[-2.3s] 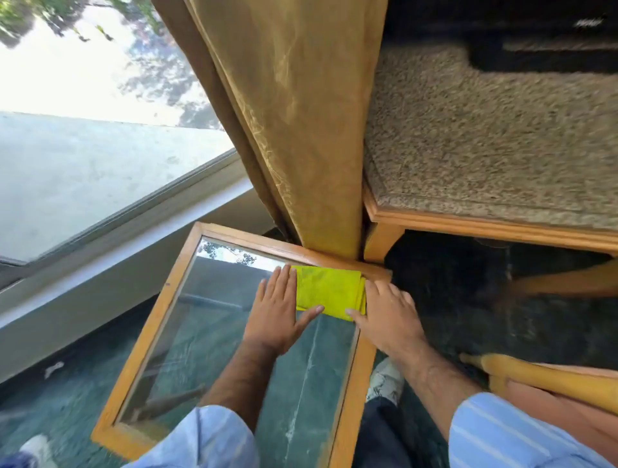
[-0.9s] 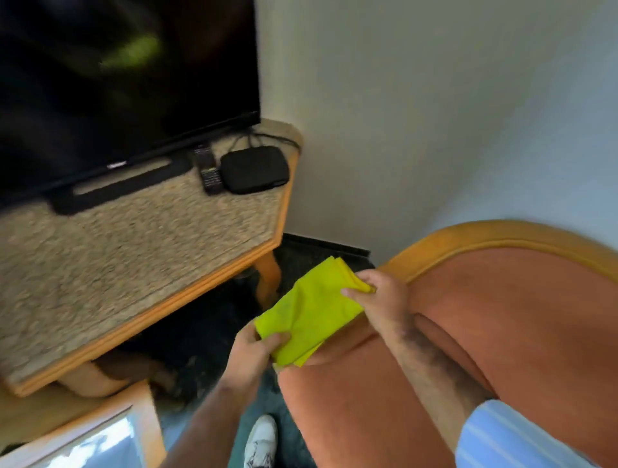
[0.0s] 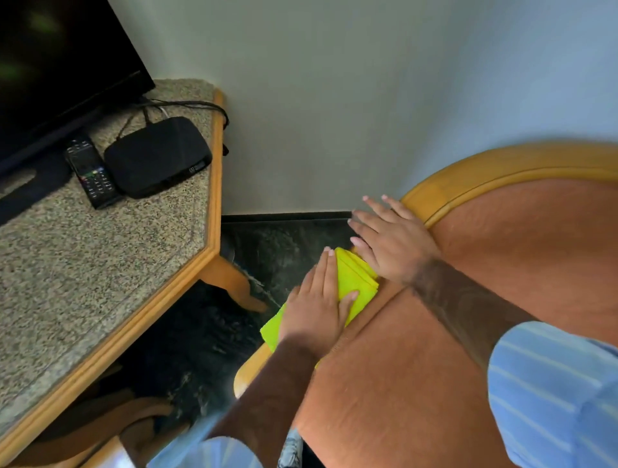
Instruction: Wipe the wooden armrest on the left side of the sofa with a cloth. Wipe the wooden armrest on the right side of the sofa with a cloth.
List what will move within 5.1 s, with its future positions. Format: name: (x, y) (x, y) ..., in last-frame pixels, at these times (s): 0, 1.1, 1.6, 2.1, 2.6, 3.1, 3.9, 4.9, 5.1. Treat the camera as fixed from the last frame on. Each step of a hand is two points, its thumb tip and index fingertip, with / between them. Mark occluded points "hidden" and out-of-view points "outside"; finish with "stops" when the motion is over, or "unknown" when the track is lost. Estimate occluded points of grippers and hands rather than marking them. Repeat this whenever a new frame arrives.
yellow-green folded cloth: (323, 299) (313, 312) (300, 319) (304, 313) (299, 331) (267, 363) (296, 341) outside outside
left hand: (352, 293)/(326, 254) (356, 301)/(316, 271) (327, 291)/(304, 275) (333, 283)/(310, 268) (335, 320)/(308, 284) (301, 362)/(304, 317) (269, 330)/(262, 314) outside outside
right hand: (356, 234)/(357, 217) (360, 230)/(363, 216) (360, 231)/(361, 216) (360, 231)/(361, 214) (360, 231)/(361, 214) (361, 232)/(361, 214) (329, 324)/(344, 322) outside outside

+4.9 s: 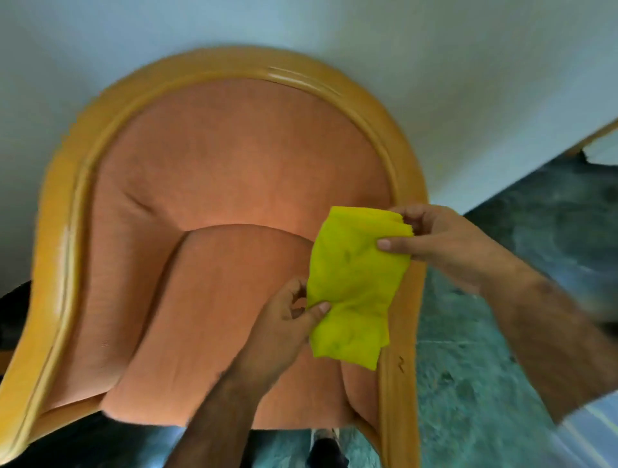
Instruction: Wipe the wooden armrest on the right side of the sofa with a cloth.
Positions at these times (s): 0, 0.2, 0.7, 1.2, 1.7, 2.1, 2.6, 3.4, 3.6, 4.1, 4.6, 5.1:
yellow-green folded cloth: (357, 282) (407, 325) (415, 386) (410, 354) (409, 434) (411, 420) (412, 431) (406, 375) (408, 436) (407, 442) (409, 390) (412, 400)
left hand: (329, 303)/(331, 289) (377, 341)/(380, 326) (411, 408)/(398, 382) (442, 276)/(422, 249) (446, 271)/(438, 238) (446, 272)/(445, 237) (445, 272)/(445, 234) (444, 272)/(441, 234) (444, 274)/(443, 234) (445, 276)/(444, 237) (445, 280)/(445, 238) (410, 358)/(386, 345)
right hand: (380, 248)/(371, 224) (426, 292)/(425, 261) (421, 352)/(436, 324) (404, 331)/(429, 327) (401, 390)/(418, 374) (398, 385)/(416, 371) (400, 408)/(412, 393) (401, 351)/(417, 338) (391, 408)/(410, 392) (393, 405)/(414, 391) (395, 361)/(433, 352) (423, 420)/(420, 406)

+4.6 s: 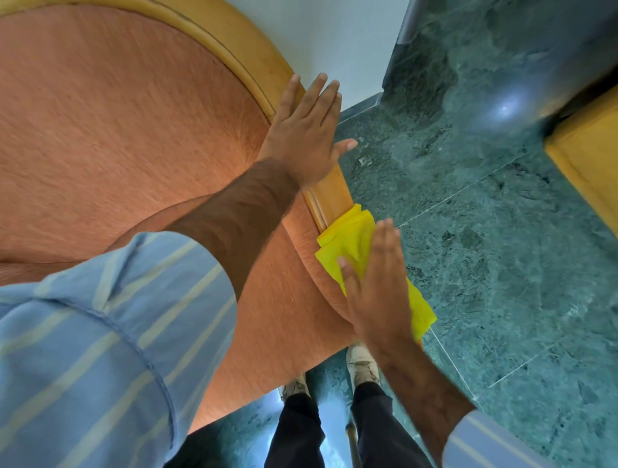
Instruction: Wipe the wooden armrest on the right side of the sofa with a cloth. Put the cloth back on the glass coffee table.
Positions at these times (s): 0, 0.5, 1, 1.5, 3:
yellow-green folded cloth: (372, 273) (381, 281) (294, 262) outside outside
left hand: (351, 138)/(329, 92) (358, 242)/(332, 244) (244, 222)/(242, 212) outside outside
right hand: (344, 254)/(380, 222) (396, 294)/(396, 281) (318, 292)/(303, 275) (28, 314)/(22, 297) outside

